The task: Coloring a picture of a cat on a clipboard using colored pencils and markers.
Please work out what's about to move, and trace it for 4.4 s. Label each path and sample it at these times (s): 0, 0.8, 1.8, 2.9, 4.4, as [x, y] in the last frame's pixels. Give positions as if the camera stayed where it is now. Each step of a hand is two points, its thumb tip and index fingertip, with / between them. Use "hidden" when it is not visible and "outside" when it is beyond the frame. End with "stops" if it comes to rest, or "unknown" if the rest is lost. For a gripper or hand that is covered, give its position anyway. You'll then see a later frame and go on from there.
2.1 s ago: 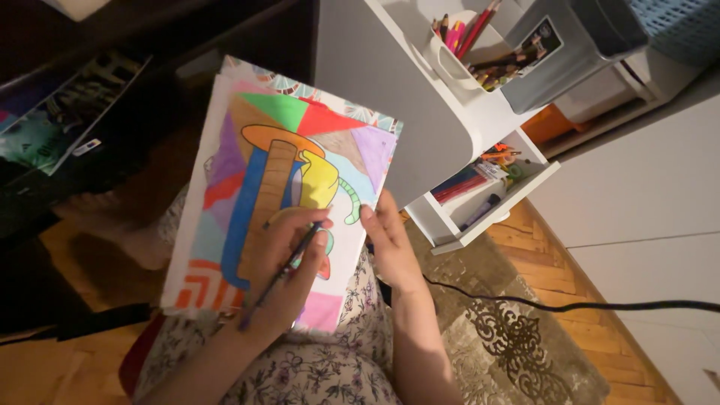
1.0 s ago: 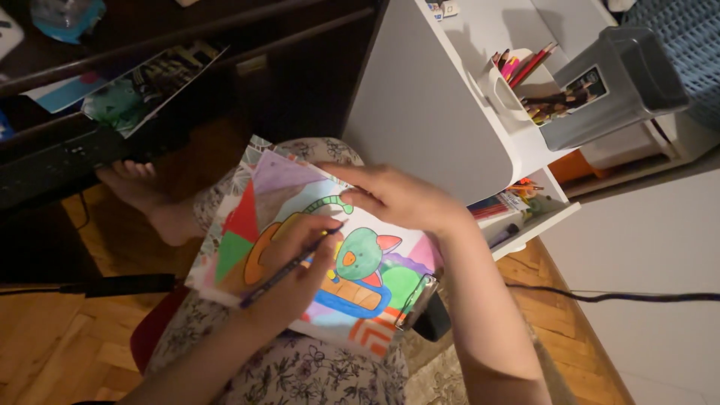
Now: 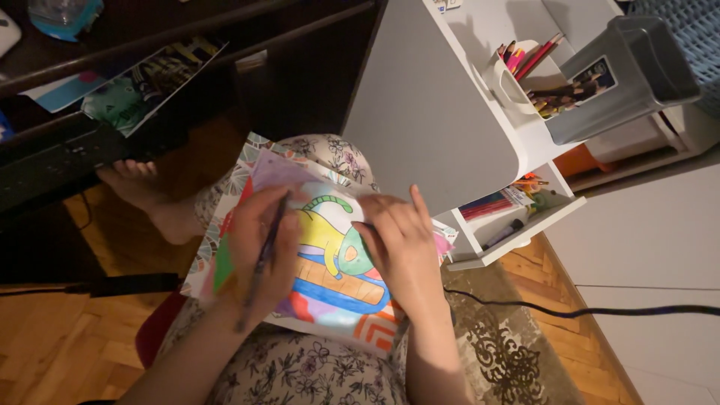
clipboard with cat picture: [317, 245] [338, 249] [336, 256] [331, 253] [330, 251]
dark blue colored pencil: [263, 259] [272, 223] [248, 240] [257, 254] [281, 253]
left hand: [293, 220]/[287, 195] [286, 195]/[267, 167] [241, 205]/[234, 193] [291, 220]/[288, 208] [311, 218]/[304, 222]
right hand: [356, 228]/[365, 207] [403, 284]/[442, 263] [421, 250]/[439, 216] [406, 224]/[430, 209] [412, 212]/[406, 205]

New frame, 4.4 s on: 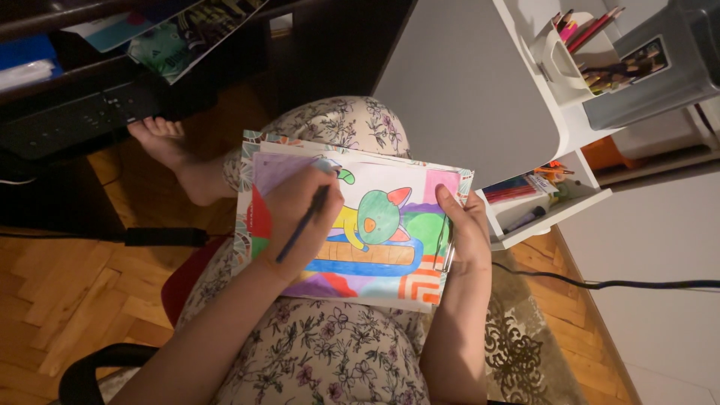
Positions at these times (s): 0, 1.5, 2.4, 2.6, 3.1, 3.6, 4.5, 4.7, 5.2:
dark blue colored pencil: [306, 218] [318, 239] [327, 248] [327, 246] [319, 235] [305, 224] [319, 238] [323, 241] [325, 238]
left hand: [339, 185]/[332, 188] [346, 208]/[342, 200] [358, 223]/[351, 220] [359, 226]/[351, 222] [350, 214]/[344, 207] [334, 196]/[328, 187] [353, 216]/[346, 213] [357, 221]/[350, 215] [359, 222]/[354, 215]

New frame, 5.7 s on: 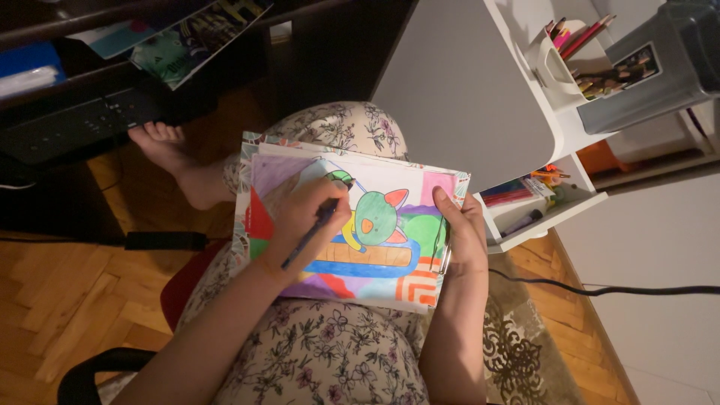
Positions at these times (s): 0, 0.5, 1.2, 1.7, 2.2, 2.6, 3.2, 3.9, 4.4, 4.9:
clipboard with cat picture: [350, 223] [350, 222] [352, 223] [351, 223] [352, 223] [350, 223] [352, 223] [372, 200] stops
dark blue colored pencil: [316, 226] [309, 218] [300, 219] [328, 239] [326, 239] [321, 228] [301, 213] [326, 245] [323, 230] [436, 158]
left hand: [348, 203]/[342, 201] [336, 189]/[330, 188] [327, 187]/[320, 181] [361, 212]/[358, 199] [361, 212]/[356, 204] [353, 205]/[348, 195] [335, 181]/[333, 178] [358, 227]/[359, 216] [345, 227]/[350, 227] [493, 146]/[493, 138]
right hand: [438, 190]/[431, 182] [438, 191]/[432, 181] [438, 191]/[434, 183] [439, 193]/[434, 182] [438, 192]/[434, 182] [438, 191]/[431, 184] [438, 192]/[434, 183] [402, 229]/[410, 201] [417, 220]/[411, 223] outside/[639, 14]

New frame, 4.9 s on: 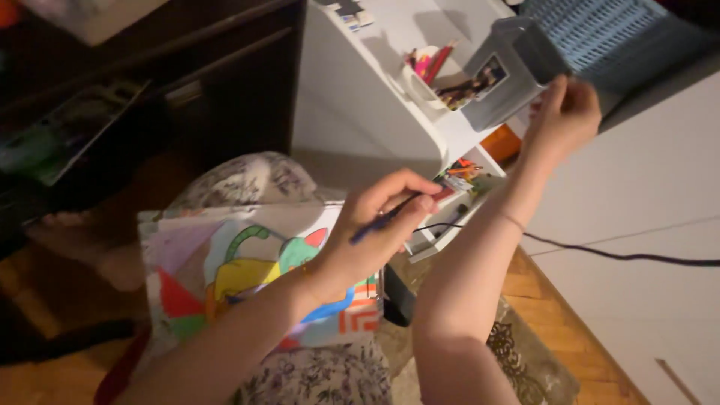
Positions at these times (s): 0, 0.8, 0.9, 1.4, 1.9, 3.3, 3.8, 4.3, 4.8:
dark blue colored pencil: [390, 215] [231, 78] [209, 19] [312, 133] [371, 257] [366, 248] [400, 308] [379, 259] [374, 247]
orange basketball-shaped pencil sharpener: [5, 11] [5, 11] [66, 27] [344, 96] [422, 206] [409, 223] [440, 256] [415, 225] [409, 229]
left hand: [432, 205]/[433, 198] [239, 55]/[211, 21] [220, 8]/outside [352, 126]/[327, 86] [401, 331]/[399, 249] [377, 266]/[382, 290] [381, 275]/[385, 306] [375, 261]/[385, 278] [378, 265]/[375, 292]
right hand: [560, 74]/[554, 84] [465, 92]/[472, 83] [412, 120]/[418, 108] [388, 202]/[383, 168] [445, 212]/[418, 192] [388, 241]/[408, 213] [454, 274]/[432, 235] [417, 247]/[420, 207] [391, 246]/[416, 216]

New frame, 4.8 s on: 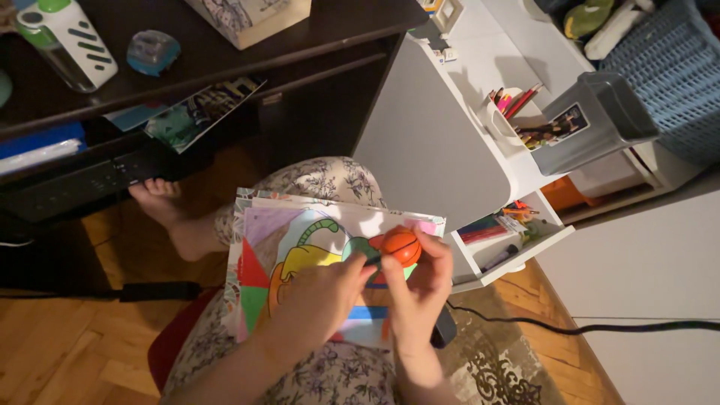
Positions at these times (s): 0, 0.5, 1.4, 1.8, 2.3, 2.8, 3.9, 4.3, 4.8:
dark blue colored pencil: [369, 262] [367, 293] [354, 261] [373, 308] [359, 246] [358, 251] [355, 246] [352, 246] [332, 250]
orange basketball-shaped pencil sharpener: [401, 247] [396, 253] [384, 243] [398, 260] [384, 242] [409, 238] [412, 250] [415, 246] [413, 225]
left hand: [373, 281]/[370, 309] [364, 280]/[371, 322] [364, 274]/[370, 300] [366, 277]/[378, 302] [356, 267]/[351, 245] [337, 265]/[351, 245] [342, 259]/[347, 241] [345, 258]/[344, 242] [324, 245]/[306, 211]
right hand: [385, 262]/[410, 232] [423, 271]/[404, 231] [370, 261]/[394, 230] [416, 277]/[399, 236] [373, 257]/[398, 231] [400, 244]/[420, 229] [433, 272]/[422, 231] [436, 265]/[423, 228] [435, 232]/[419, 212]

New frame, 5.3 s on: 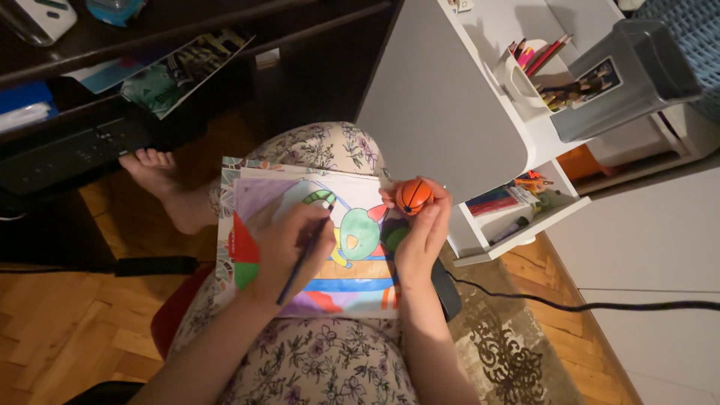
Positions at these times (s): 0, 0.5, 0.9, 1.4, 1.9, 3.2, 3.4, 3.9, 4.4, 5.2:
dark blue colored pencil: [304, 255] [314, 247] [313, 246] [299, 239] [290, 230] [313, 244] stops
left hand: [332, 230]/[326, 217] [344, 232]/[338, 222] [341, 234]/[337, 222] [331, 216]/[327, 209] [319, 204]/[315, 196] [343, 230]/[341, 219] [330, 223]/[331, 208] [336, 232]/[330, 224] stops

